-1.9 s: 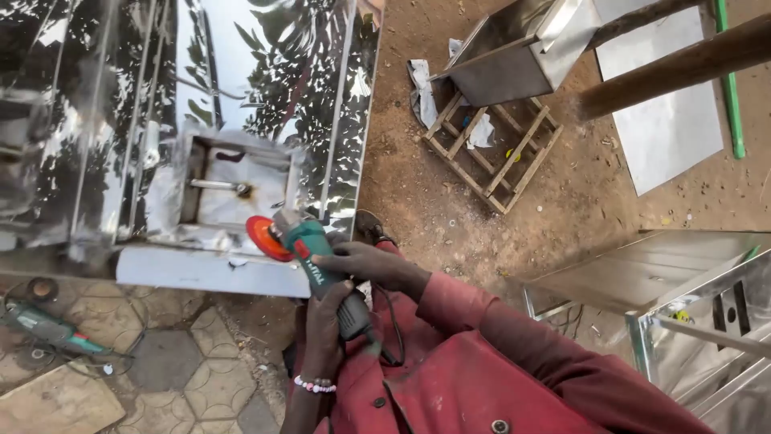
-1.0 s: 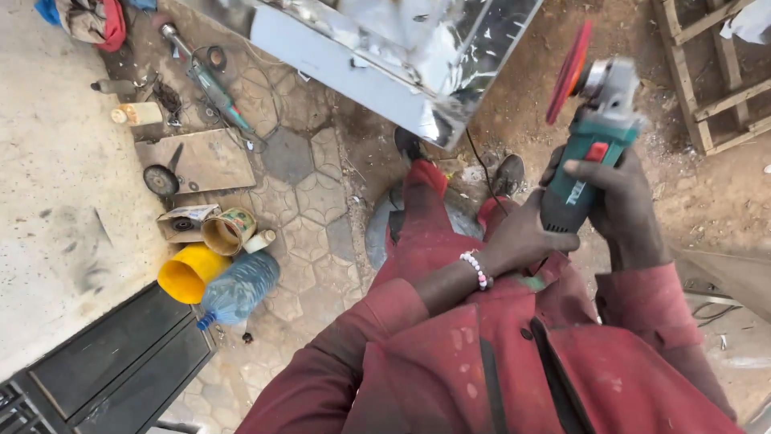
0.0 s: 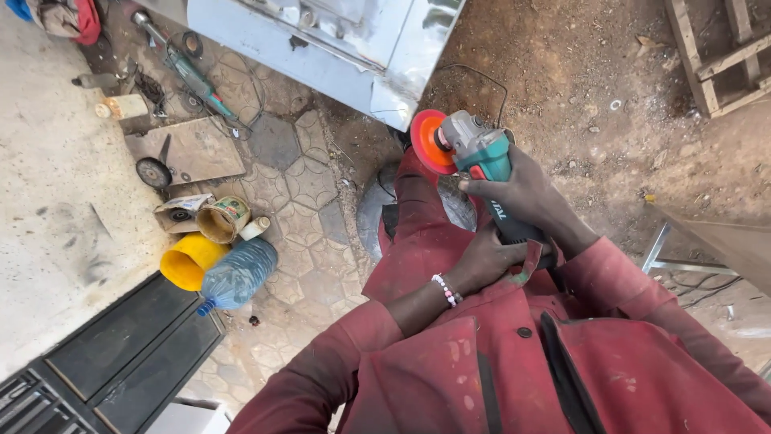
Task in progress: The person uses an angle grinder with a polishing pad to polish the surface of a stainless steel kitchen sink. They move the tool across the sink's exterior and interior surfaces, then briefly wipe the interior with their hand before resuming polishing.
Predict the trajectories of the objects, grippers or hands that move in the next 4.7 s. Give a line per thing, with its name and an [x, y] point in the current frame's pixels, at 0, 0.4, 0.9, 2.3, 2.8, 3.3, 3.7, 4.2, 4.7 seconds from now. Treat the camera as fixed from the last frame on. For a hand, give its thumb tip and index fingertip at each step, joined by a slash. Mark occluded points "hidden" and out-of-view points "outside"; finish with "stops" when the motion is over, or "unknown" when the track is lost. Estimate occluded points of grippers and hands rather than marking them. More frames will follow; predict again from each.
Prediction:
teal angle grinder with orange polishing pad: [489, 171] [446, 139] [435, 126] [440, 92] [416, 102] [418, 96] [418, 97] [423, 102] [433, 109]
left hand: [549, 245]/[536, 218] [505, 211]/[500, 191] [492, 190]/[486, 179] [514, 178]/[505, 170] [504, 176]/[497, 168] [498, 171]/[490, 162] [500, 164]/[492, 155] [509, 168]/[501, 156] [519, 171]/[511, 159]
right hand: [450, 182]/[478, 161] [422, 154]/[445, 133] [414, 139]/[435, 125] [421, 114]/[454, 72] [403, 115]/[430, 85] [404, 110]/[432, 83] [406, 112]/[430, 81] [416, 114]/[436, 85] [426, 121]/[446, 91]

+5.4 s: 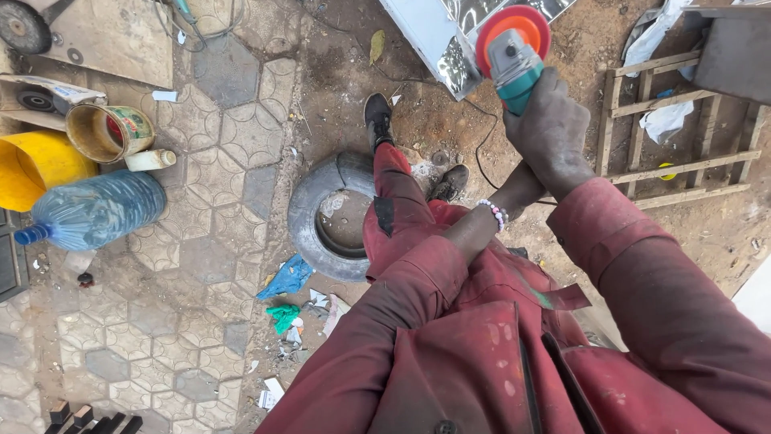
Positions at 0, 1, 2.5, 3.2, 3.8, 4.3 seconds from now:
teal angle grinder with orange polishing pad: [522, 90] [506, 111] [496, 130] [502, 119] [565, 150] [768, 156]
left hand: [588, 165]/[570, 155] [574, 180]/[554, 169] [555, 209]/[533, 204] [557, 196]/[524, 191] [606, 228]/[573, 205] [744, 255]/[699, 216]
right hand: [504, 102]/[541, 83] [493, 128]/[525, 101] [473, 145]/[507, 126] [475, 136]/[510, 115] [535, 163]/[552, 144] [740, 149]/[743, 148]

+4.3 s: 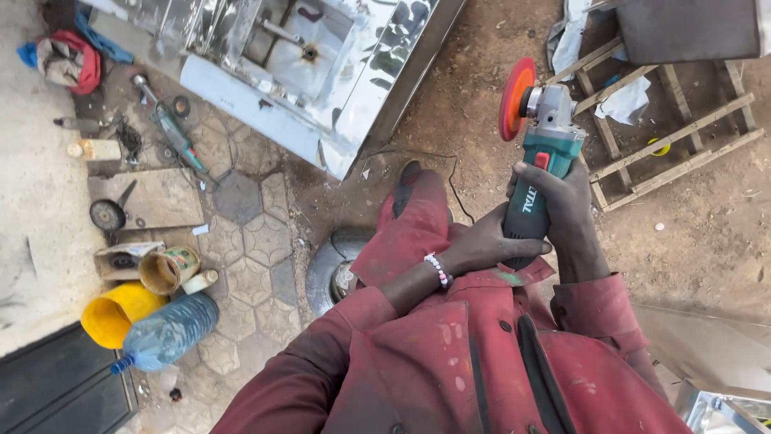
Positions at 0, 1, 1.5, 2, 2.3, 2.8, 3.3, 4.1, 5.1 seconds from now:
teal angle grinder with orange polishing pad: [545, 159] outside outside outside outside outside outside outside outside
left hand: [555, 246]/[537, 218] outside outside outside outside outside outside outside outside
right hand: [512, 164]/[532, 157] outside outside outside outside outside outside outside outside

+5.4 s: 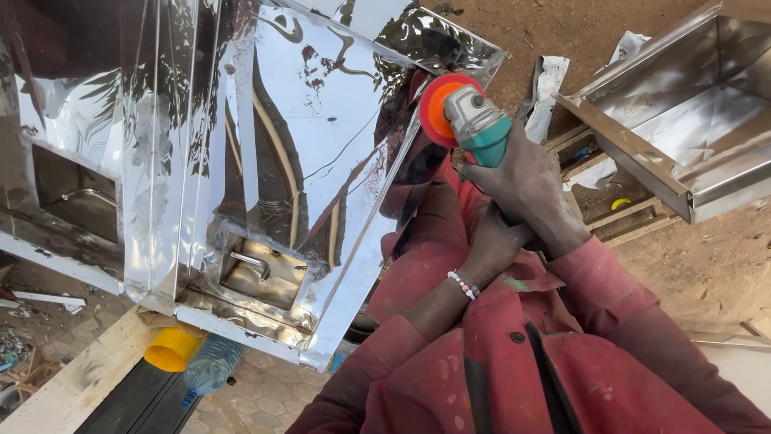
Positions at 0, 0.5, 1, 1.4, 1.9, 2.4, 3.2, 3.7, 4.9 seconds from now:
teal angle grinder with orange polishing pad: [487, 142] [495, 155] [489, 151] [502, 141] [553, 154] [542, 190] [516, 169] [519, 154] [518, 123]
left hand: [541, 221]/[534, 207] [548, 233]/[540, 215] [559, 239]/[546, 213] [563, 235]/[544, 205] [585, 233]/[555, 214] [546, 263]/[527, 251] [538, 229]/[515, 222] [536, 216]/[522, 206] [522, 189]/[510, 176]
right hand: [463, 165]/[502, 140] [475, 176]/[510, 148] [472, 176]/[505, 139] [481, 162]/[519, 138] [509, 157]/[540, 141] [526, 186]/[528, 190] [508, 157]/[507, 159] [507, 146]/[507, 153] [507, 111]/[510, 120]

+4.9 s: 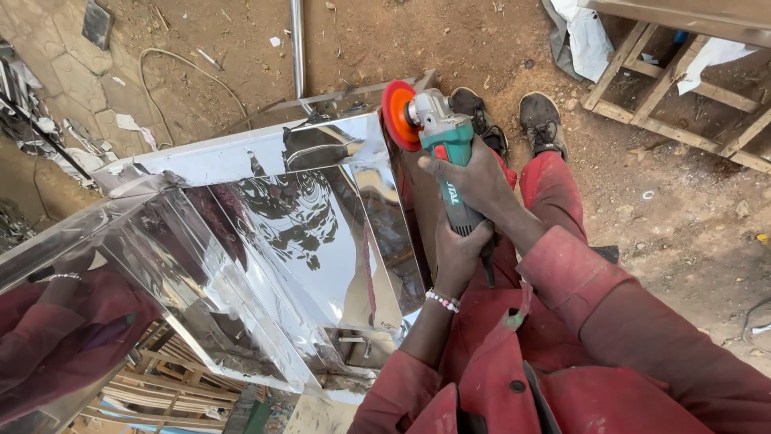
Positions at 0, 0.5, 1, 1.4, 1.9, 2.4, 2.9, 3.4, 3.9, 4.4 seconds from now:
teal angle grinder with orange polishing pad: [449, 153] [450, 150] [458, 179] [463, 204] [461, 201] [464, 197] [463, 190] [463, 197] [461, 210] [461, 204]
left hand: [492, 219]/[476, 209] [498, 215]/[480, 204] [508, 234]/[482, 225] [515, 257]/[487, 251] [520, 252]/[489, 251] [526, 249]/[499, 251] [523, 244]/[496, 243] [524, 253]/[497, 251] [513, 272]/[490, 264] [512, 265]/[486, 261]
right hand: [424, 155]/[451, 146] [421, 152]/[447, 146] [432, 180]/[452, 176] [441, 212]/[458, 199] [439, 208]/[455, 196] [439, 206]/[460, 195] [436, 201]/[457, 186] [441, 208]/[460, 193] [435, 220]/[454, 206] [430, 211]/[449, 201]

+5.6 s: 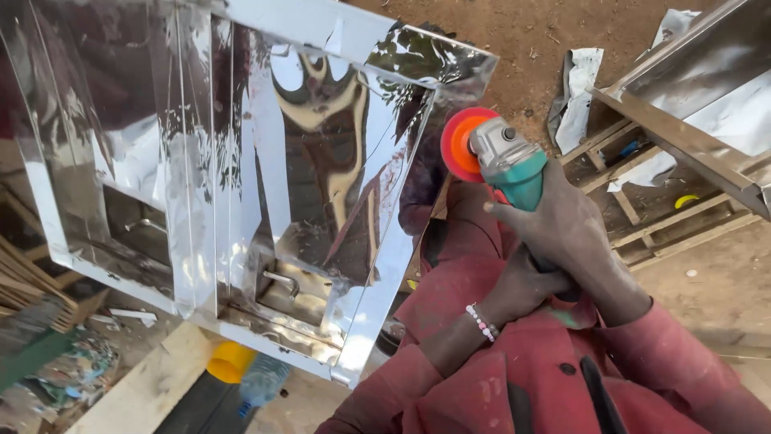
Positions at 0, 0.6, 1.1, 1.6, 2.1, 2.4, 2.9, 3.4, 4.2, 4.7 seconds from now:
teal angle grinder with orange polishing pad: [519, 182] [480, 142] [472, 147] [468, 148] [470, 149] [481, 155] [503, 157] [509, 155] [594, 92] [604, 36]
left hand: [574, 284]/[573, 261] [557, 232]/[553, 214] [552, 234]/[549, 217] [547, 238]/[543, 217] [550, 237]/[545, 216] [560, 249]/[554, 231] [576, 260]/[568, 243] [580, 257]/[574, 235] [643, 203]/[631, 191] [692, 86]/[683, 85]
right hand: [491, 206]/[540, 180] [446, 168]/[501, 145] [441, 170]/[485, 145] [437, 168]/[482, 146] [437, 172]/[484, 142] [449, 176]/[497, 148] [472, 177]/[522, 151] [477, 176]/[525, 140] [549, 111]/[579, 79] [576, 43]/[588, 47]

